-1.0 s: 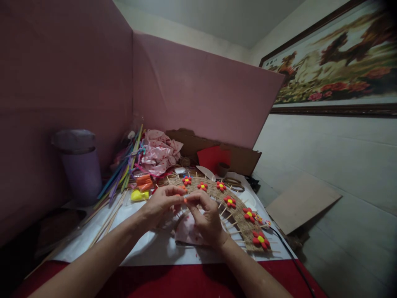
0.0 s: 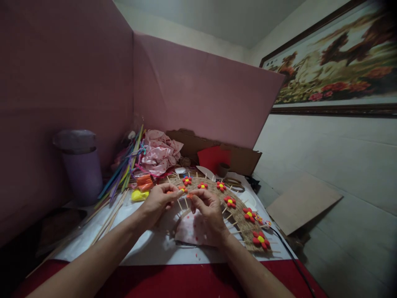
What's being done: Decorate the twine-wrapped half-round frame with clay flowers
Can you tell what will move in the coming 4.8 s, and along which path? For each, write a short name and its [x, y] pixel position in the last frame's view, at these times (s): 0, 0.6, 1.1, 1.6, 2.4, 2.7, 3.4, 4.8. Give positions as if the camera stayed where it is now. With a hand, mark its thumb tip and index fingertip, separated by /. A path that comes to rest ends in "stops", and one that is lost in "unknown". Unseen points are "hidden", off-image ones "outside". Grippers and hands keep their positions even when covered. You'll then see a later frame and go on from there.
left hand: [184, 192]/[180, 195] [188, 198]/[186, 202] [190, 196]/[183, 206] [189, 196]/[183, 207] [189, 197]/[182, 207] [190, 197]/[185, 205] [178, 195]/[180, 198] [189, 196]/[187, 205]

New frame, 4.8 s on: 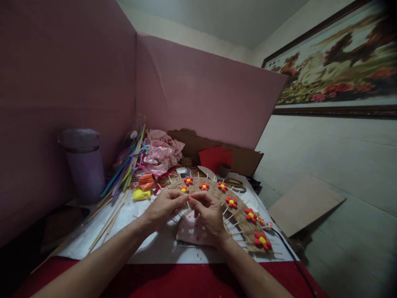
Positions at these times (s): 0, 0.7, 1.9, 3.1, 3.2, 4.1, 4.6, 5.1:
left hand: [190, 195]/[188, 205] [191, 197]/[186, 200] [188, 195]/[189, 196] [190, 197]/[186, 203] [189, 195]/[186, 203] [190, 195]/[184, 206] [191, 196]/[186, 204] [170, 182]/[170, 181]

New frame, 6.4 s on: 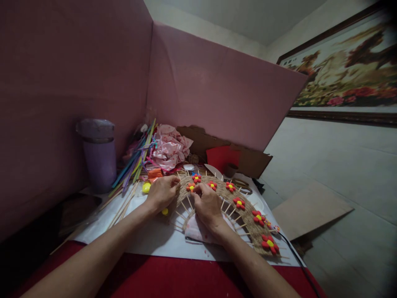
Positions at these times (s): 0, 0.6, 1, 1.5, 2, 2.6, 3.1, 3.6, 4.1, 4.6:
right hand: [194, 192]/[194, 194] [198, 199]/[192, 195] [196, 203]/[191, 195] [195, 202]/[191, 192] [196, 204]/[191, 191] [201, 196]/[196, 187] [199, 197]/[195, 191] [199, 199]/[195, 189] [192, 198]/[187, 190] [198, 197]/[190, 186]

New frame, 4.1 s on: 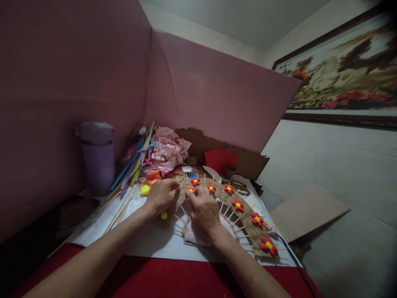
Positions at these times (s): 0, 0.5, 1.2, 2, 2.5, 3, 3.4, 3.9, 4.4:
left hand: [177, 188]/[181, 188] [177, 188]/[180, 189] [175, 188]/[181, 188] [174, 176]/[175, 180] [174, 179]/[175, 181] [176, 180]/[176, 182] [180, 174]/[178, 177] [194, 189]/[193, 187] [198, 194]/[196, 190]
right hand: [190, 200]/[185, 192] [196, 199]/[188, 188] [200, 199]/[193, 194] [205, 199]/[197, 192] [196, 204]/[192, 203] [193, 205]/[190, 199] [201, 199]/[197, 193] [191, 208]/[192, 212] [195, 204]/[194, 198]

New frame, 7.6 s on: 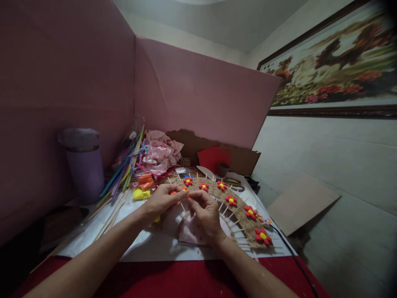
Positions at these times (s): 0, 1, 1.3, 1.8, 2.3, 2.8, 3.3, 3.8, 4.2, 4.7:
red-orange clay lump: [174, 194] [171, 191] [172, 193] hidden hidden hidden [164, 198] hidden hidden hidden
small red-orange clay petal: [187, 191] [188, 195] [188, 196] [190, 194] [192, 193] [191, 193] [191, 196] [187, 199] [183, 201] [180, 203]
left hand: [189, 193]/[183, 199] [179, 185]/[175, 192] [181, 185]/[175, 193] [190, 196]/[182, 209] [188, 197]/[188, 195] [186, 192]/[183, 192] [176, 178]/[174, 185] [173, 177]/[168, 182] [168, 184]/[166, 186] [166, 187]/[165, 187]
right hand: [188, 198]/[188, 197] [190, 196]/[190, 197] [189, 196]/[191, 195] [187, 199]/[187, 200] [195, 195]/[192, 194] [195, 195]/[191, 195] [193, 198]/[190, 197] [190, 202]/[186, 202] [188, 205]/[183, 204] [186, 208]/[180, 207]

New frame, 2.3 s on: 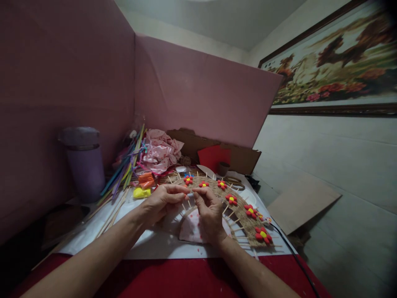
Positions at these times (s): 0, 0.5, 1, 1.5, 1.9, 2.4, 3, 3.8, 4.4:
small red-orange clay petal: [192, 191] [192, 191] [191, 194] [187, 198] [183, 199] [181, 202] [178, 205] [171, 195] hidden
left hand: [188, 196]/[188, 193] [186, 191]/[184, 191] [177, 176]/[174, 183] [174, 176]/[168, 181] [168, 182]/[166, 185] [166, 185]/[165, 185] [166, 190]/[165, 189] [169, 186]/[165, 190] [169, 187]/[163, 189]
right hand: [196, 193]/[192, 193] [195, 194]/[191, 193] [194, 196]/[190, 195] [190, 201]/[186, 200] [188, 204]/[183, 203] [186, 206]/[180, 205] [185, 210]/[178, 208] [173, 207]/[168, 194] [167, 210]/[165, 193]

